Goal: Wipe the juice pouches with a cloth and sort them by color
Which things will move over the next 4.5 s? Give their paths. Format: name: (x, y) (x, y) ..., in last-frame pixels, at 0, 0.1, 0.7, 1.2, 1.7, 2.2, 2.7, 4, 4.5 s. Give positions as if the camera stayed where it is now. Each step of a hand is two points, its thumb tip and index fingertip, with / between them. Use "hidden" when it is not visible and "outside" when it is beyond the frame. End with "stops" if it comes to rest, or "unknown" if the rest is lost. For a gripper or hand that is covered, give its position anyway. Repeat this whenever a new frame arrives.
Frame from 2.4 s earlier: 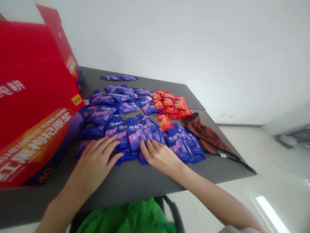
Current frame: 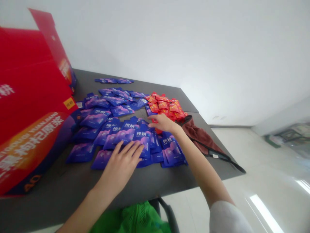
purple juice pouch: (142, 124) (142, 124) (144, 121) (155, 117) (131, 142) (138, 145) (141, 163) hidden hidden
purple juice pouch: (122, 111) (122, 111) (122, 111) (122, 111) (122, 111) (122, 111) (116, 110) (149, 125) (148, 127)
left hand: (140, 158)/(145, 146) (140, 157)/(145, 147) (142, 159)/(146, 146) (125, 143)/(126, 134) (117, 158)/(121, 143) (128, 154)/(132, 143) (138, 172)/(142, 155) unknown
right hand: (150, 127)/(148, 118) (147, 127)/(146, 119) (144, 124)/(143, 116) (157, 114)/(155, 108) (132, 133)/(138, 127) (138, 112)/(133, 103) (117, 110)/(118, 109) (157, 130)/(149, 129) (141, 144)/(135, 133)

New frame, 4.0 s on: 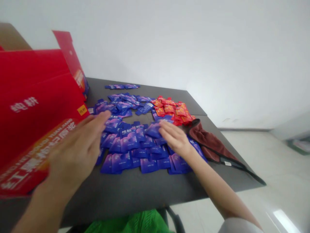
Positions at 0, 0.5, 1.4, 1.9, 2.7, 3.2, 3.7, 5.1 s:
purple juice pouch: hidden hidden hidden (140, 120) (140, 120) (137, 117) hidden (135, 146)
right hand: (164, 136)/(155, 134) (148, 150)/(141, 138) (174, 124)/(170, 120) (167, 143)/(165, 129) (159, 135)/(155, 125) (134, 120)/(137, 114) unknown

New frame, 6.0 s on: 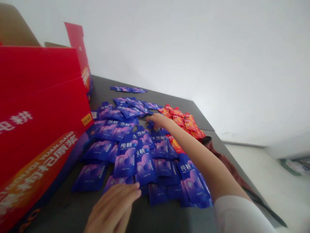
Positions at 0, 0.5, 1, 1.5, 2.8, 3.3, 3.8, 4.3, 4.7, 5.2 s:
red juice pouch: (175, 144) (175, 144) (175, 144) (175, 144) (175, 144) (175, 144) (177, 142) (197, 130) (176, 121) (174, 120)
purple juice pouch: (152, 124) (164, 111) (145, 136) (145, 134) hidden hidden hidden hidden hidden hidden
purple juice pouch: (130, 112) (130, 112) (130, 112) (130, 112) (128, 148) hidden hidden hidden hidden hidden
purple juice pouch: hidden hidden hidden hidden hidden hidden hidden hidden (132, 117) (124, 114)
left hand: (127, 201)/(139, 193) (120, 194)/(128, 189) (147, 182)/(150, 162) (147, 183)/(154, 166) (116, 186)/(120, 164) (140, 177)/(139, 151) (151, 180)/(152, 156) (150, 180)/(154, 160) (151, 182)/(154, 161) (146, 178)/(149, 156)
right hand: (156, 128)/(147, 122) (171, 99)/(167, 99) (143, 135)/(142, 131) (144, 127)/(140, 118) (142, 156)/(128, 157) (173, 132)/(169, 130) (173, 146)/(177, 137) (191, 124)/(191, 119) (178, 120)/(182, 122) (126, 114)/(127, 108)

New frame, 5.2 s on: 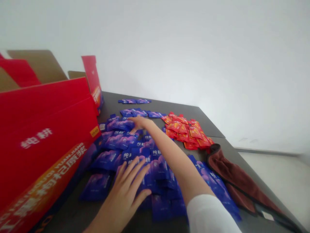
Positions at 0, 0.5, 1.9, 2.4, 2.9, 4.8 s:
purple juice pouch: (128, 124) (144, 118) (144, 166) stops
purple juice pouch: hidden hidden hidden (124, 129) (134, 132) hidden
left hand: (147, 188)/(150, 165) (140, 186)/(145, 168) (142, 209)/(145, 189) (133, 209)/(140, 194) (138, 205)/(145, 189) (129, 213)/(138, 209)
right hand: (130, 124)/(131, 118) (152, 123)/(144, 118) (142, 129)/(139, 116) (126, 141)/(122, 130) (132, 132)/(133, 123) unknown

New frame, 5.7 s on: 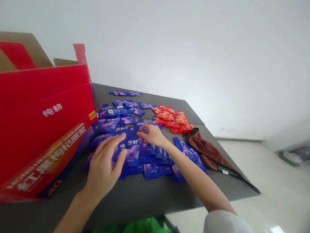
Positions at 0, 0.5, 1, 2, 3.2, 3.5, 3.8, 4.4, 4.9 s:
purple juice pouch: hidden hidden hidden hidden (165, 136) (165, 135) (168, 135) (140, 153) hidden
left hand: (126, 149)/(126, 135) (144, 151)/(140, 136) (146, 154)/(143, 139) (145, 154)/(146, 142) (146, 156)/(145, 140) (145, 155)/(146, 141) (145, 156)/(145, 141) (134, 149)/(134, 131) (136, 147)/(140, 139)
right hand: (141, 132)/(141, 131) (159, 117)/(160, 116) (145, 121)/(146, 118) (159, 126)/(155, 125) (162, 140)/(162, 131) (162, 139)/(162, 129) (165, 136)/(167, 132) (140, 144)/(143, 143) (156, 129)/(159, 127)

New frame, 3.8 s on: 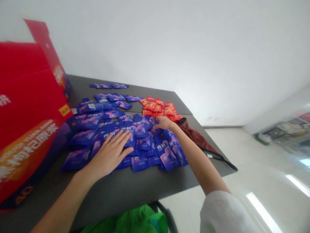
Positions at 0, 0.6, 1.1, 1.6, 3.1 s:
purple juice pouch: (156, 127) (125, 147) hidden hidden hidden
left hand: (132, 149)/(131, 134) (116, 143)/(116, 125) (121, 141)/(125, 133) (124, 143)/(122, 130) (134, 142)/(134, 129)
right hand: (154, 128)/(155, 124) (124, 137)/(129, 136) (144, 122)/(147, 119) (144, 125)/(145, 120) (149, 123)/(152, 115)

